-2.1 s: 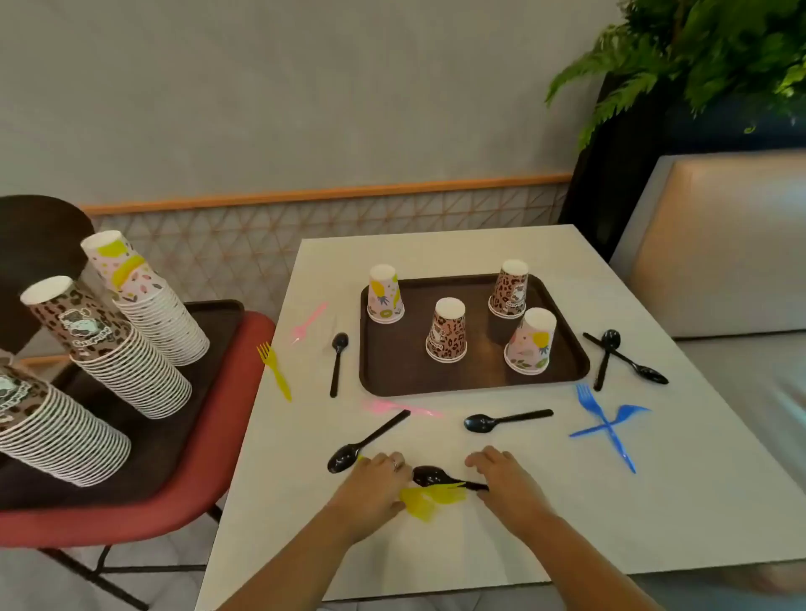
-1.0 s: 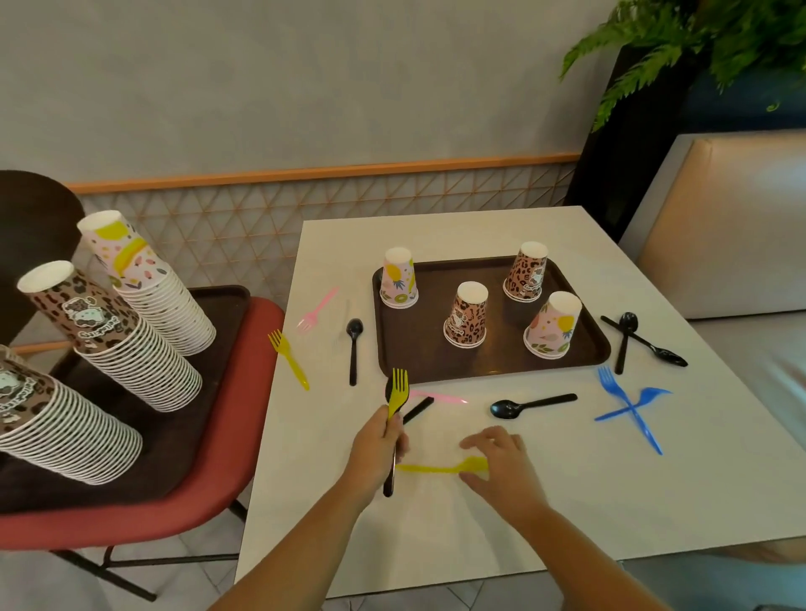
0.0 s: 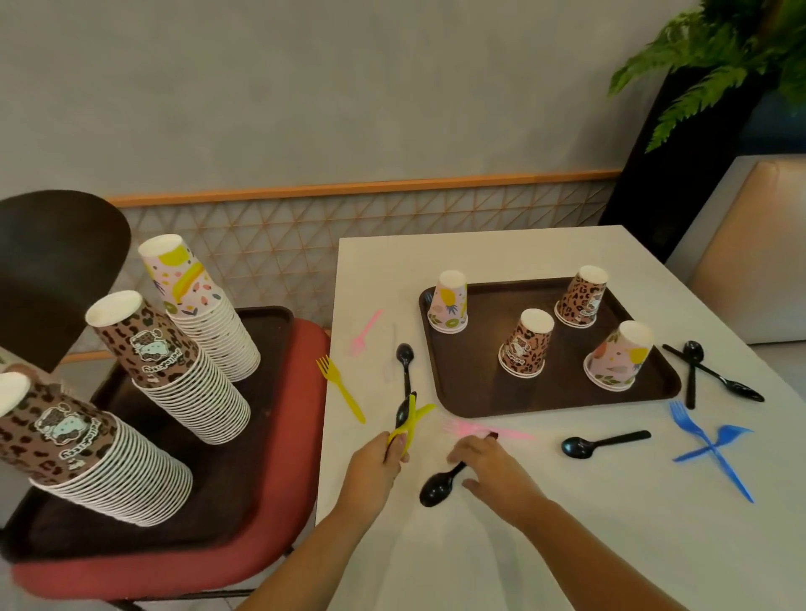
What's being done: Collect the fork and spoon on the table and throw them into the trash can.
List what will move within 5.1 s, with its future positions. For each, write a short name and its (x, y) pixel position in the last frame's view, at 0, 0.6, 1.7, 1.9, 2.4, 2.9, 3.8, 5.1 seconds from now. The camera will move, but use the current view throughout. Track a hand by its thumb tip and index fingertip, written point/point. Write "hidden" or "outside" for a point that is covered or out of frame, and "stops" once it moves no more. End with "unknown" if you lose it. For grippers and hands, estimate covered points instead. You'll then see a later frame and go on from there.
bunch of plastic cutlery: (404, 426) (372, 399) (299, 351) (287, 348) (283, 351) (301, 335) (331, 336) (382, 306)
yellow plastic fork: (341, 388) (341, 388) (341, 388) (341, 388) (337, 384) (342, 331) (351, 321) hidden
black plastic spoon: (403, 422) (368, 403) hidden hidden hidden hidden hidden hidden
black plastic spoon: (453, 472) (401, 392) hidden hidden hidden hidden hidden hidden
black plastic spoon: (405, 369) (405, 369) (367, 354) (334, 368) (342, 397) (354, 333) (371, 335) hidden
left hand: (401, 434)/(405, 460) (396, 400)/(394, 422) (311, 365)/(314, 374) (298, 361)/(300, 361) (295, 361)/(295, 366) (314, 345)/(314, 347) (344, 344)/(349, 349) (379, 319)/(374, 327)
right hand: (460, 474)/(445, 454) (399, 403)/(401, 403) (362, 364)/(369, 360) (313, 388)/(336, 369) (352, 398)/(349, 389) (362, 351)/(347, 321) (359, 337)/(351, 345) (399, 350)/(392, 337)

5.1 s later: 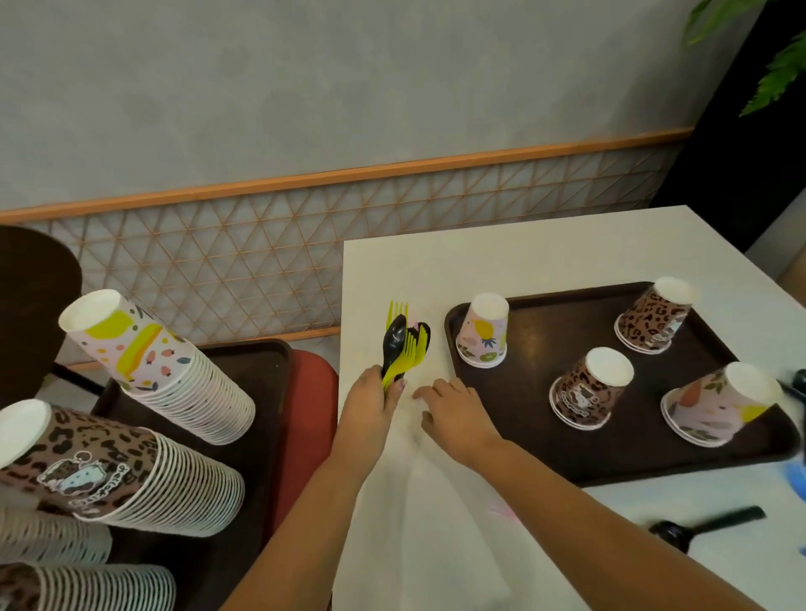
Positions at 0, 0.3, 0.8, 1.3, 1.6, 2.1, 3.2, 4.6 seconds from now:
bunch of plastic cutlery: (401, 353) (479, 408) (525, 466) (517, 503) (589, 511) (654, 477) outside outside
black plastic spoon: (705, 528) (705, 528) (705, 528) (705, 528) (705, 528) (688, 526) hidden hidden
pink plastic fork: (504, 510) (504, 510) (504, 510) (572, 576) (643, 559) hidden hidden hidden
white plastic fork: hidden (480, 447) (543, 471) (537, 499) hidden hidden hidden hidden
blue plastic fork: (796, 479) (796, 479) (796, 479) (796, 479) (796, 479) (796, 479) (776, 495) (776, 405)
left hand: (398, 373)/(391, 380) (470, 428)/(456, 421) (543, 493)/(538, 477) (549, 526)/(532, 503) (634, 543)/(628, 524) (678, 518)/(686, 510) outside outside
right hand: (425, 404)/(415, 383) (486, 450)/(470, 424) (592, 544)/(580, 497) outside (653, 604)/(653, 606) (716, 535)/(681, 492) outside outside

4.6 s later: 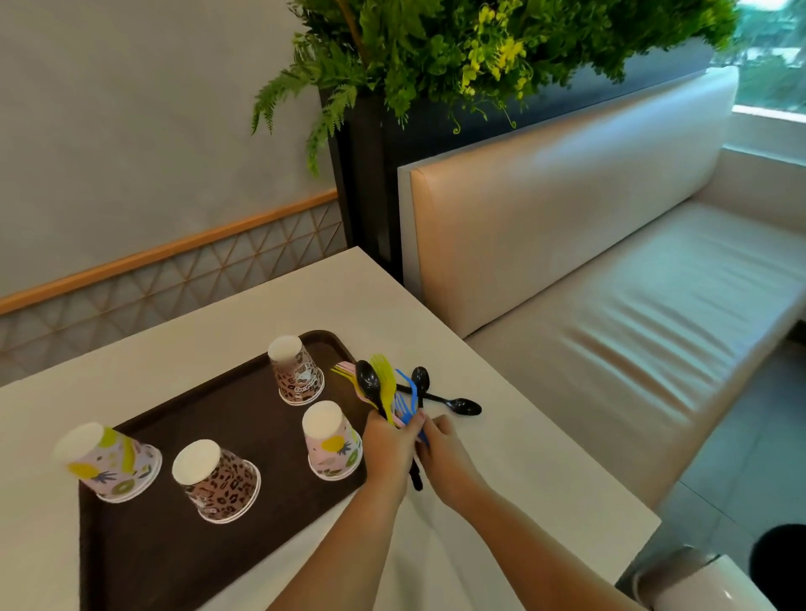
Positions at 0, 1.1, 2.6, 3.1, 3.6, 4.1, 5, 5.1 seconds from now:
bunch of plastic cutlery: (387, 397) (368, 348) (521, 420) outside outside outside hidden hidden
black plastic spoon: (443, 401) (426, 375) (556, 433) hidden hidden hidden hidden hidden
blue plastic fork: (405, 406) (394, 387) hidden hidden hidden hidden hidden hidden
blue plastic fork: (414, 403) (396, 380) hidden hidden hidden hidden hidden hidden
white trash can swing lid: (712, 588) (712, 588) (712, 588) (712, 588) (712, 588) (729, 602) outside outside
left hand: (422, 409)/(403, 409) (388, 358)/(372, 354) (540, 442)/(535, 431) outside outside outside (757, 603)/(745, 583) (759, 569)/(747, 548)
right hand: (416, 428)/(418, 434) (426, 384)/(412, 379) (555, 455)/(540, 442) outside outside outside outside/(745, 596) (764, 588)/(741, 566)

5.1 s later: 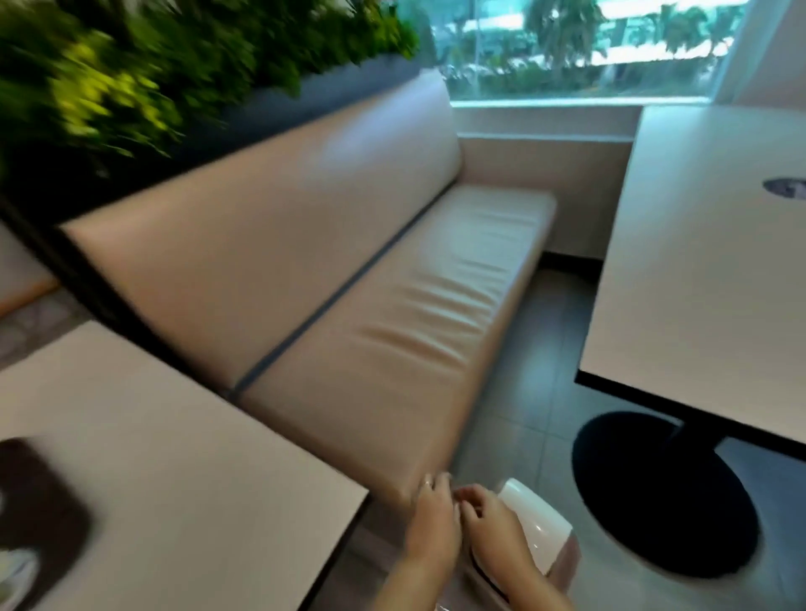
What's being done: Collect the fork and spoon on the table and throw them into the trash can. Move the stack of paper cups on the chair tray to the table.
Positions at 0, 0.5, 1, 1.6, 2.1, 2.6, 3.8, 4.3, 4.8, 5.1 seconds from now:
left hand: (451, 496)/(451, 479) (35, 583)/(12, 529) unknown
right hand: (460, 512)/(446, 500) (119, 536)/(128, 490) outside unknown

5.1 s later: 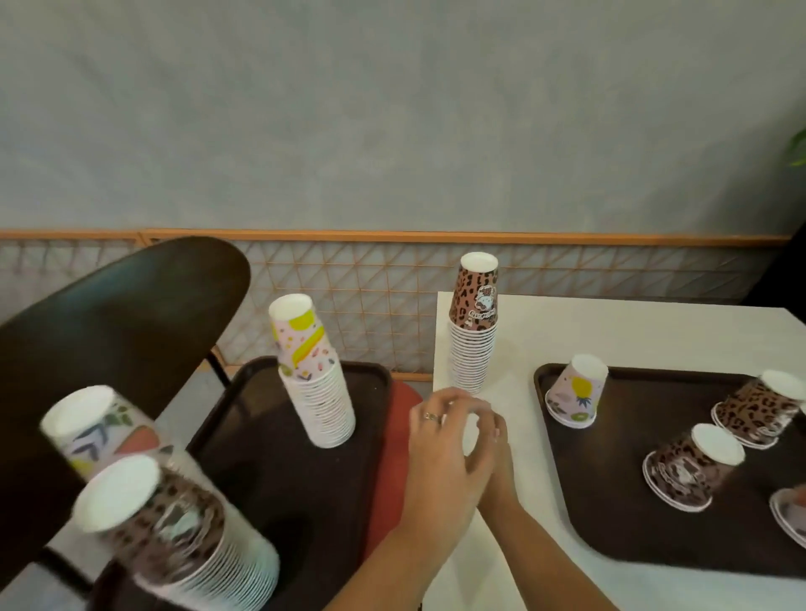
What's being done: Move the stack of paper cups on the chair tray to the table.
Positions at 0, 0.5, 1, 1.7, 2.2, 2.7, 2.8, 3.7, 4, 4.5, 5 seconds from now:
stack of leopard-print paper cups: (183, 542) (183, 542) (217, 532) (255, 486) (460, 390) (515, 353) (519, 352) (527, 351) stops
stack of pink fruit-print paper cups: (116, 447) (116, 447) (116, 447) (116, 447) (116, 447) (116, 447) (116, 447) (116, 447) (116, 447) (134, 457) (157, 459)
left hand: (496, 430)/(498, 406) (193, 610)/(130, 532) (205, 546)/(149, 471) (252, 523)/(217, 439) (483, 413)/(453, 352) (548, 360)/(509, 319) (548, 362)/(514, 320) (403, 456)/(409, 423) (204, 454)/(147, 406) (161, 446)/(94, 413) (175, 454)/(127, 416)
right hand: (451, 452)/(445, 415) (256, 593)/(294, 498) outside/(246, 509) (227, 579)/(284, 481) (434, 469)/(468, 416) (488, 420)/(522, 378) (489, 415)/(522, 374) (412, 477)/(427, 449) (257, 514)/(282, 462) (138, 537)/(196, 453) (165, 547)/(221, 467)

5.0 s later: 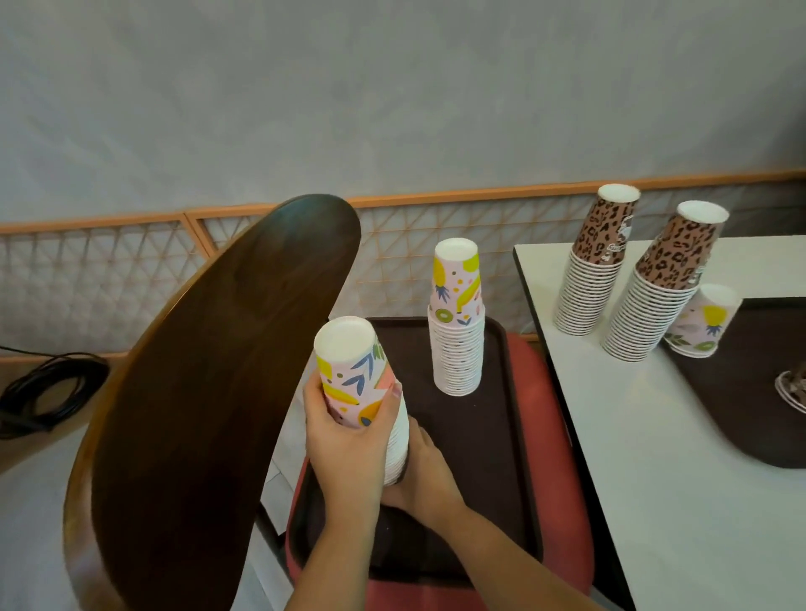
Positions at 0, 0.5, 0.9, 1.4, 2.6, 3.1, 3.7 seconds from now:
stack of pink fruit-print paper cups: (363, 401) (578, 307) (626, 299) (635, 298) stops
stack of pink fruit-print paper cups: (456, 317) (456, 317) (456, 317) (456, 317) (454, 315) (503, 315) (715, 344)
left hand: (399, 390)/(338, 360) (635, 306)/(574, 265) (673, 294)/(632, 260) (674, 310)/(621, 263) (484, 309)/(452, 286) (546, 326)/(504, 288) outside/(741, 294)
right hand: (362, 486)/(388, 413) (538, 395)/(571, 334) (587, 375)/(619, 325) (588, 391)/(640, 348) (441, 381)/(475, 335) (473, 385)/(514, 332) (660, 429)/(694, 367)

